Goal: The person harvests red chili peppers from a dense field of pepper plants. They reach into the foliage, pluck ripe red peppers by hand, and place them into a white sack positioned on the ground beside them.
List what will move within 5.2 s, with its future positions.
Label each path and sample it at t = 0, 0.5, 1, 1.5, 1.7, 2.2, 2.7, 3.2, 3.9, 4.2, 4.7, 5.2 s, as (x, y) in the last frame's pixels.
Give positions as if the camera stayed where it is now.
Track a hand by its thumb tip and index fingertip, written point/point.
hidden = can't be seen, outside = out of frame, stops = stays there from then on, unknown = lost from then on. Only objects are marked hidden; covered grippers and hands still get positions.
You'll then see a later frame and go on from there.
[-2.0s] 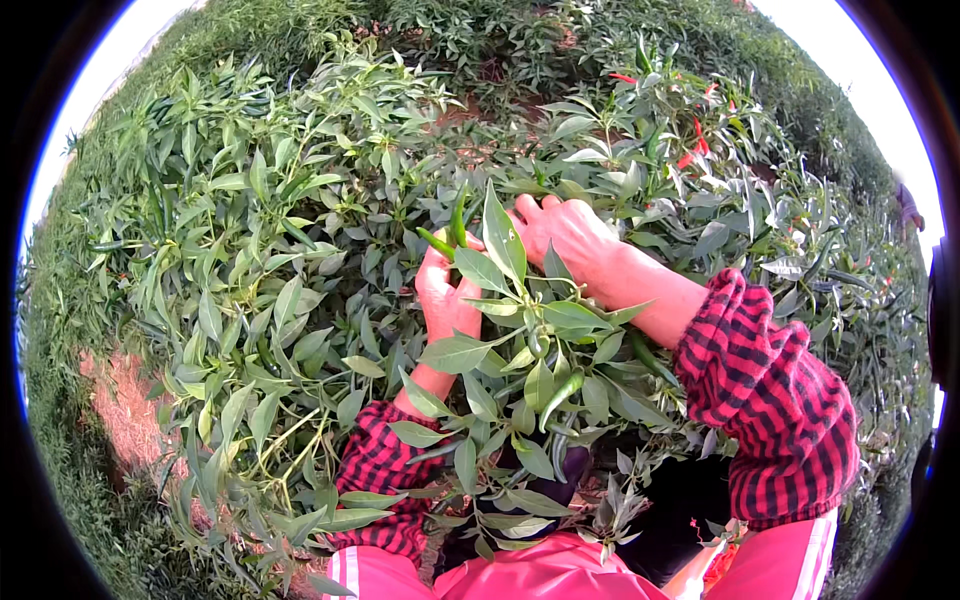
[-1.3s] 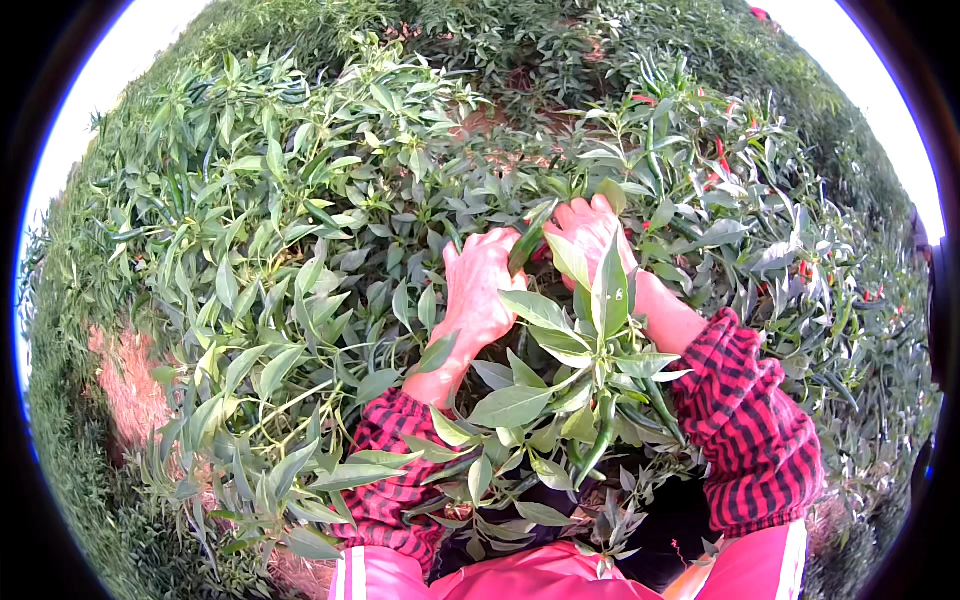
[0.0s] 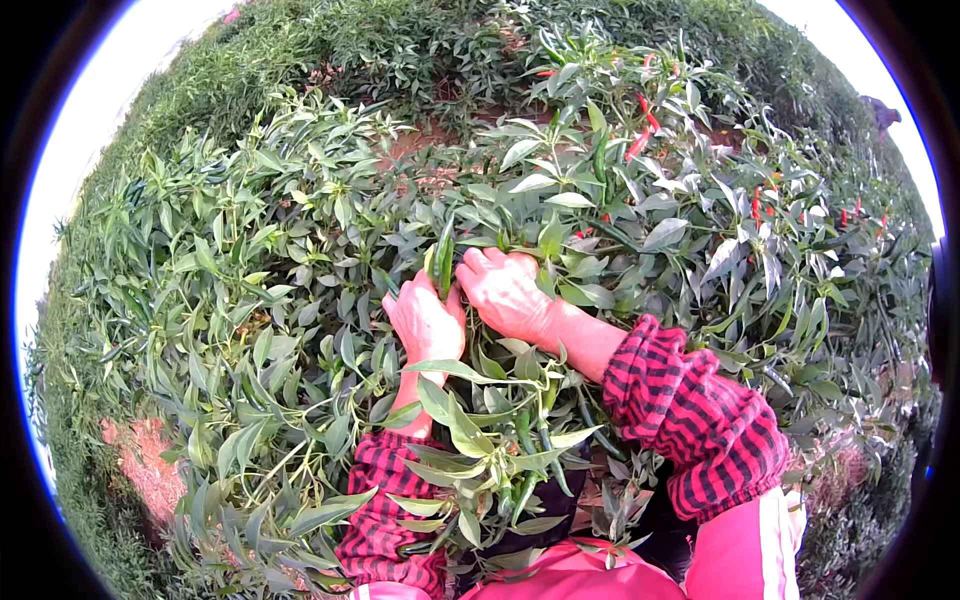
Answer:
handful of red chili peppers: hidden hidden hidden hidden hidden (377, 227) (324, 199) (349, 239) (346, 201) (346, 186) (317, 134) hidden
leafy pepper plant branch: hidden hidden (523, 253) (535, 191) (433, 140) (249, 162) (354, 94) (327, 125) (325, 128) (274, 138) (291, 136) (268, 206)
left hand: (452, 290)/(442, 272) (452, 297)/(440, 287) (485, 283)/(467, 247) (481, 217)/(475, 199) (402, 204)/(380, 190) (303, 234)/(295, 225) (357, 224)/(352, 215) (332, 231)/(338, 231) (315, 243)/(318, 231) (298, 249)/(300, 238) (315, 251)/(323, 240) (300, 267)/(280, 248)
right hand: (472, 289)/(472, 280) (482, 253)/(488, 244) (540, 370)/(555, 357) (522, 331)/(535, 316) (519, 320)/(533, 311) (354, 248)/(366, 238) (320, 216)/(336, 201) (331, 229)/(341, 247) (332, 233)/(337, 222) (329, 205)/(352, 234) (289, 175)/(284, 175) (264, 188)/(262, 187)

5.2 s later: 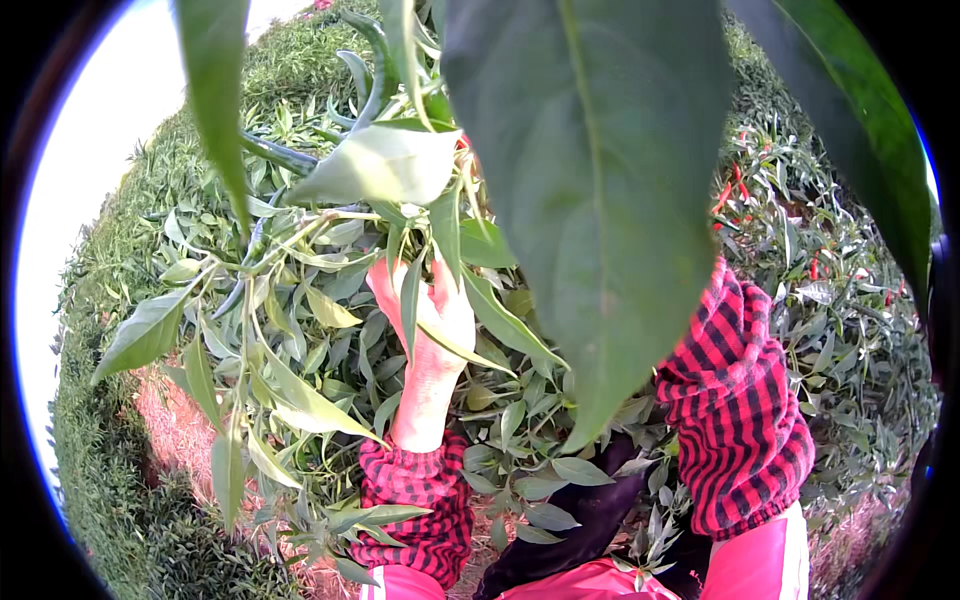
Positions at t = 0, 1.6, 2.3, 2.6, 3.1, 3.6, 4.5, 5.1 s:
handful of red chili peppers: hidden (742, 185) (720, 239) (745, 237) (759, 260) (756, 263) (750, 269) (733, 211)
left hand: (442, 255)/(424, 231) (621, 81)/(618, 51) (686, 242)/(683, 238) (694, 253)/(691, 246) (727, 275)/(721, 270) (718, 277)/(714, 278) (698, 278)/(695, 279) (676, 262)/(678, 267)
right hand: (421, 170)/(413, 168) (720, 185)/(728, 198) (708, 234)/(705, 241) (732, 229)/(728, 237) (749, 252)/(739, 267) (731, 268)/(739, 268) (742, 258)/(743, 267) (722, 210)/(723, 226)

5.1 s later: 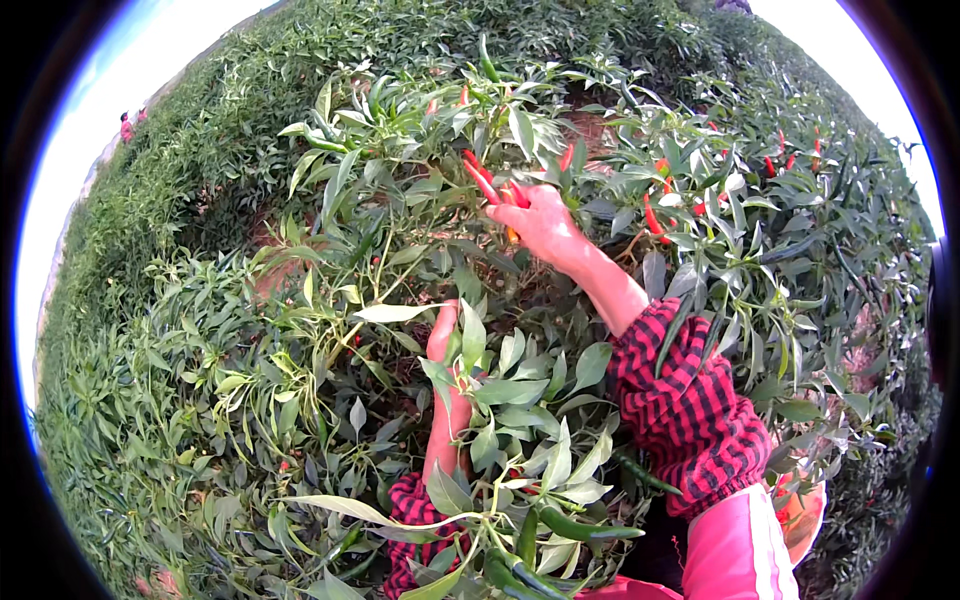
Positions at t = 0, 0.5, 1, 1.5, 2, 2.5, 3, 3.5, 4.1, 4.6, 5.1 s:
handful of red chili peppers: (509, 199) (564, 234) (614, 232) (593, 209) (873, 486) hidden hidden hidden hidden hidden hidden
handful of red chili peppers: hidden hidden hidden hidden hidden hidden hidden hidden (623, 230) (725, 317) (683, 305)
left hand: (459, 309)/(467, 309) (540, 201)/(543, 200) (552, 259)/(560, 232) (538, 246)/(547, 213) (498, 229)/(490, 206) (535, 265)/(522, 245) (447, 239)/(428, 208) (531, 207)/(535, 194) (556, 280)/(561, 287) (535, 298)/(555, 295) (544, 316)/(558, 312)
right hand: (492, 210)/(505, 225) (546, 225)/(549, 240) (595, 220)/(587, 232) (575, 201)/(570, 202) (873, 475)/(868, 474) (745, 310)/(752, 223) (568, 246)/(544, 212) (591, 316)/(594, 245) (588, 246)/(592, 275) (721, 290)/(695, 307) (578, 355)/(586, 364)

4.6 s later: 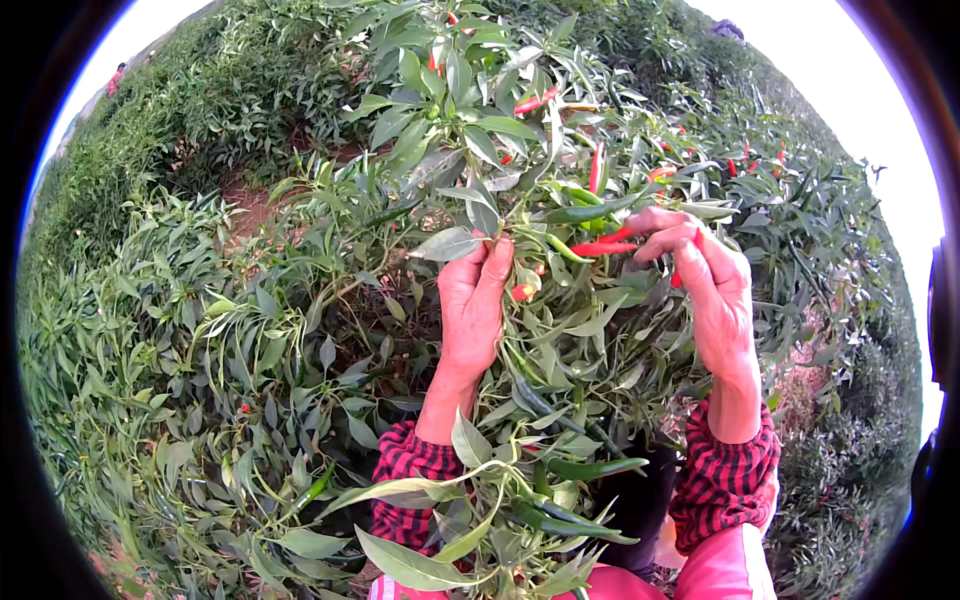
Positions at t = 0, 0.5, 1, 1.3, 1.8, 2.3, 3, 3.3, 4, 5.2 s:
handful of red chili peppers: (684, 264) (645, 253) (608, 245) (558, 227) (593, 240) (627, 271) (750, 323) (618, 393) (602, 340) (624, 297)
left hand: (505, 243)/(523, 243) (511, 262)/(523, 262) (474, 255)/(483, 260) (499, 268)/(482, 213) (541, 268)/(541, 211) (533, 281)/(550, 251) (536, 318)/(547, 293) (521, 300)/(523, 280) (522, 306)/(529, 291) (534, 323)/(536, 300)
right hand: (681, 238)/(656, 256) (545, 296)/(551, 308) (575, 228)/(577, 211) (532, 235)/(549, 220) (556, 247)/(557, 257) (615, 276)/(613, 256) (741, 324)/(726, 369) (604, 385)/(607, 358) (572, 358)/(576, 328) (612, 281)/(608, 283)

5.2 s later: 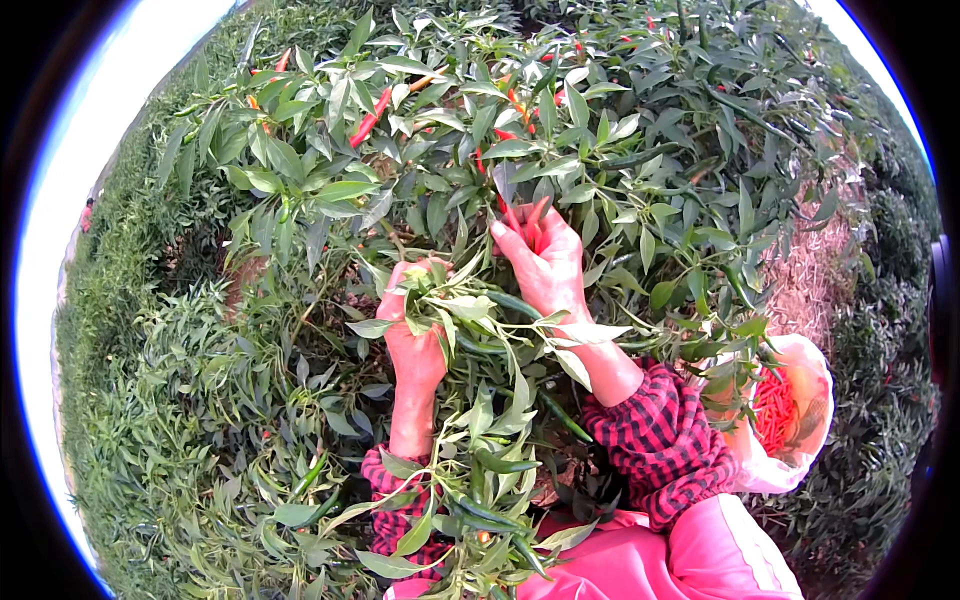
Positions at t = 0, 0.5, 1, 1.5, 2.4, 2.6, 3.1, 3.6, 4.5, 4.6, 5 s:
handful of red chili peppers: (525, 228) (525, 217) (575, 281) hidden hidden hidden hidden hidden hidden hidden hidden
handful of red chili peppers: hidden hidden hidden hidden hidden (355, 189) (327, 189) (279, 192) (294, 246) (306, 227) (346, 256)
left hand: (439, 287)/(439, 265) (444, 299)/(445, 279) (415, 286)/(416, 263) (475, 281)/(474, 255) (212, 221)/(225, 199) (243, 142)/(275, 124) (218, 240)/(249, 192) (254, 289)/(294, 226) (260, 281)/(299, 218) (284, 268)/(311, 214) (236, 288)/(271, 243)
right hand: (502, 218)/(504, 221) (494, 218)/(495, 207) (546, 287)/(521, 273) (840, 390)/(861, 361) (336, 153)/(333, 169) (343, 159)/(345, 178) (448, 168)/(414, 171) (291, 227)/(279, 196) (280, 281)/(291, 261) (277, 276)/(298, 254) (290, 209)/(338, 274)

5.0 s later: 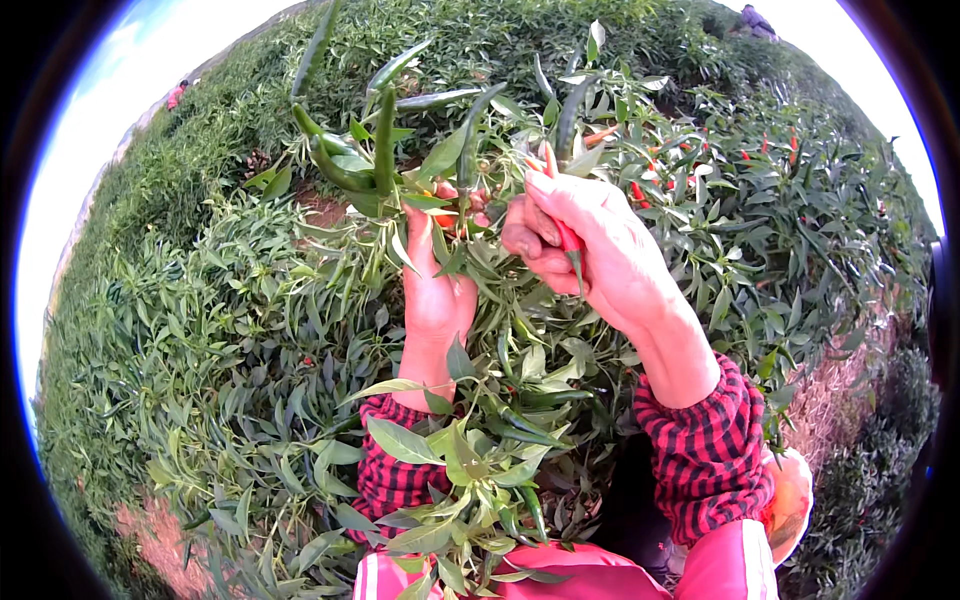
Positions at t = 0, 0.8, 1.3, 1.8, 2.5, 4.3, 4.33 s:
handful of red chili peppers: (564, 225) (547, 261) (545, 282) (529, 259) (628, 304) hidden hidden
left hand: (403, 207)/(448, 188) (458, 222)/(493, 193) (469, 235)/(507, 205) (453, 223)/(487, 194) (422, 185)/(412, 159) (398, 329)/(409, 309) (398, 329)/(409, 308)
right hand: (537, 171)/(547, 234) (525, 265)/(526, 237) (531, 273)/(533, 246) (516, 268)/(525, 254) (630, 273)/(587, 306) (484, 353)/(471, 332) (468, 337)/(453, 319)

